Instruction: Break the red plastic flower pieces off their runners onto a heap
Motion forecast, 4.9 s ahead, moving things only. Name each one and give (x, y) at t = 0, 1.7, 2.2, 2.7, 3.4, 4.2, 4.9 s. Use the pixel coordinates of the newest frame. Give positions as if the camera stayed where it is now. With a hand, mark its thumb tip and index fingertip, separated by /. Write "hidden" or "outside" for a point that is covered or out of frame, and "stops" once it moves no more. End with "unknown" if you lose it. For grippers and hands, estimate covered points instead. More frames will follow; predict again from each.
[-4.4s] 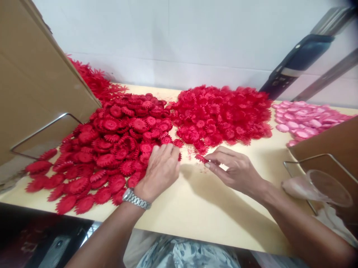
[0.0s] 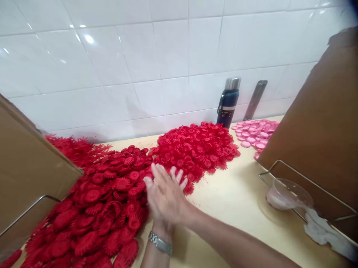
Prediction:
left hand: (147, 180)/(154, 165) (144, 183)/(151, 169) (145, 181)/(159, 166) (151, 179)/(165, 164) (167, 182)/(162, 165) (179, 177)/(174, 165) (150, 178)/(157, 165)
right hand: (148, 180)/(151, 163) (145, 208)/(146, 175) (146, 207)/(152, 173) (152, 189)/(156, 163) (174, 180)/(173, 180) (173, 157)/(166, 154) (169, 180)/(167, 167)

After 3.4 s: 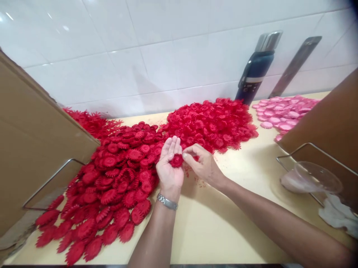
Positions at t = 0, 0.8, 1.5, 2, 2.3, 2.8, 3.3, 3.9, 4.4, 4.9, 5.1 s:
stack of red plastic flower pieces: (177, 161) hidden hidden hidden hidden hidden hidden hidden (184, 173) (181, 176) (182, 176)
left hand: (176, 155)/(172, 139) (188, 151)/(184, 139) (159, 150)/(166, 139) (154, 151)/(165, 138) (159, 150)/(172, 134) (160, 149)/(173, 136) (164, 148)/(178, 135) (180, 149)/(188, 137) (186, 170)/(184, 162) (186, 176)/(187, 174) (183, 177)/(188, 171)
right hand: (184, 154)/(182, 154) (183, 131)/(176, 128) (179, 153)/(176, 142) (173, 162)/(172, 143) (178, 141)/(178, 127) (176, 151)/(175, 134) (172, 154)/(170, 136) (178, 139)/(177, 124) (191, 145)/(183, 148) (193, 164)/(186, 164) (195, 165)/(187, 163)

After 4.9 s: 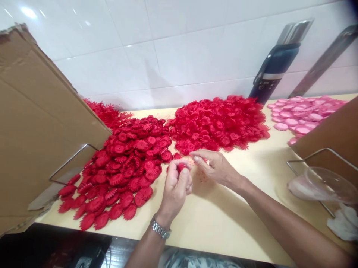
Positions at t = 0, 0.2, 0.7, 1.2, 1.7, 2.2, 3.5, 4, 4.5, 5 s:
stack of red plastic flower pieces: (182, 167) (184, 167) (174, 163) (165, 160) (168, 159) (167, 160) (192, 168) (196, 167) (192, 171) (190, 174)
left hand: (187, 168)/(188, 166) (184, 168)/(190, 163) (178, 162)/(181, 170) (163, 153)/(168, 154) (171, 156)/(174, 156) (163, 153)/(172, 152) (192, 158)/(197, 170) (201, 168)/(201, 168) (200, 169)/(200, 170) (196, 166)/(194, 176)
right hand: (196, 158)/(189, 157) (197, 159)/(190, 157) (201, 157)/(195, 157) (182, 151)/(176, 141) (180, 137)/(175, 130) (184, 142)/(180, 140) (195, 168)/(195, 170) (202, 158)/(202, 163) (216, 149)/(217, 154) (200, 162)/(201, 165)

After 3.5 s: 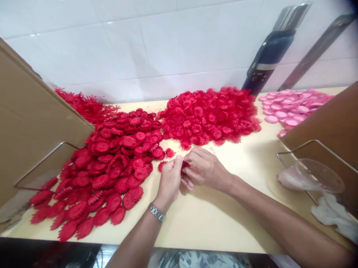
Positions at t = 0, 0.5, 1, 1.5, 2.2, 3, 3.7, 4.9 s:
left hand: (184, 155)/(189, 167) (194, 165)/(193, 165) (192, 167)/(193, 167) (188, 163)/(187, 174) (194, 167)/(192, 167) (189, 164)/(186, 173) (178, 158)/(181, 177) (187, 163)/(190, 165)
right hand: (187, 165)/(187, 168) (195, 154)/(195, 159) (209, 145)/(210, 150) (192, 159)/(194, 162) (192, 158)/(193, 165) (200, 149)/(198, 152) (184, 170)/(185, 171) (188, 164)/(190, 164)

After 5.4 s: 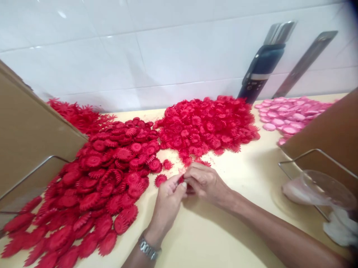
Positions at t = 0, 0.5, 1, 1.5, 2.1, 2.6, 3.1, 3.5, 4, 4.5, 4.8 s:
left hand: (189, 183)/(193, 176) (190, 181)/(192, 180) (188, 178)/(192, 174) (191, 180)/(196, 182) (189, 180)/(189, 187) (188, 179)/(192, 182) (192, 184)/(195, 183) (191, 181)/(193, 185) (188, 178)/(190, 182) (195, 184)/(198, 184) (191, 183)/(194, 185)
right hand: (189, 176)/(187, 184) (200, 164)/(200, 169) (190, 177)/(191, 170) (190, 178)/(190, 182) (202, 166)/(196, 172) (190, 177)/(188, 171) (190, 179)/(189, 185) (197, 174)/(193, 180) (203, 161)/(199, 161) (189, 182)/(189, 186) (191, 177)/(190, 185)

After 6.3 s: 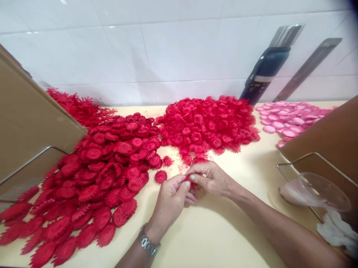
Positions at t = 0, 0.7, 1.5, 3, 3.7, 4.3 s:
stack of red plastic flower pieces: (190, 182) (182, 176) (182, 176) (178, 183) (188, 179) (184, 182)
left hand: (193, 181)/(196, 185) (184, 178)/(187, 181) (184, 175)/(187, 180) (180, 170)/(175, 188) (190, 177)/(188, 186) (186, 177)/(186, 181)
right hand: (189, 179)/(187, 184) (187, 175)/(185, 175) (201, 160)/(196, 160) (199, 160)/(194, 163) (191, 171)/(192, 177) (204, 157)/(205, 163)

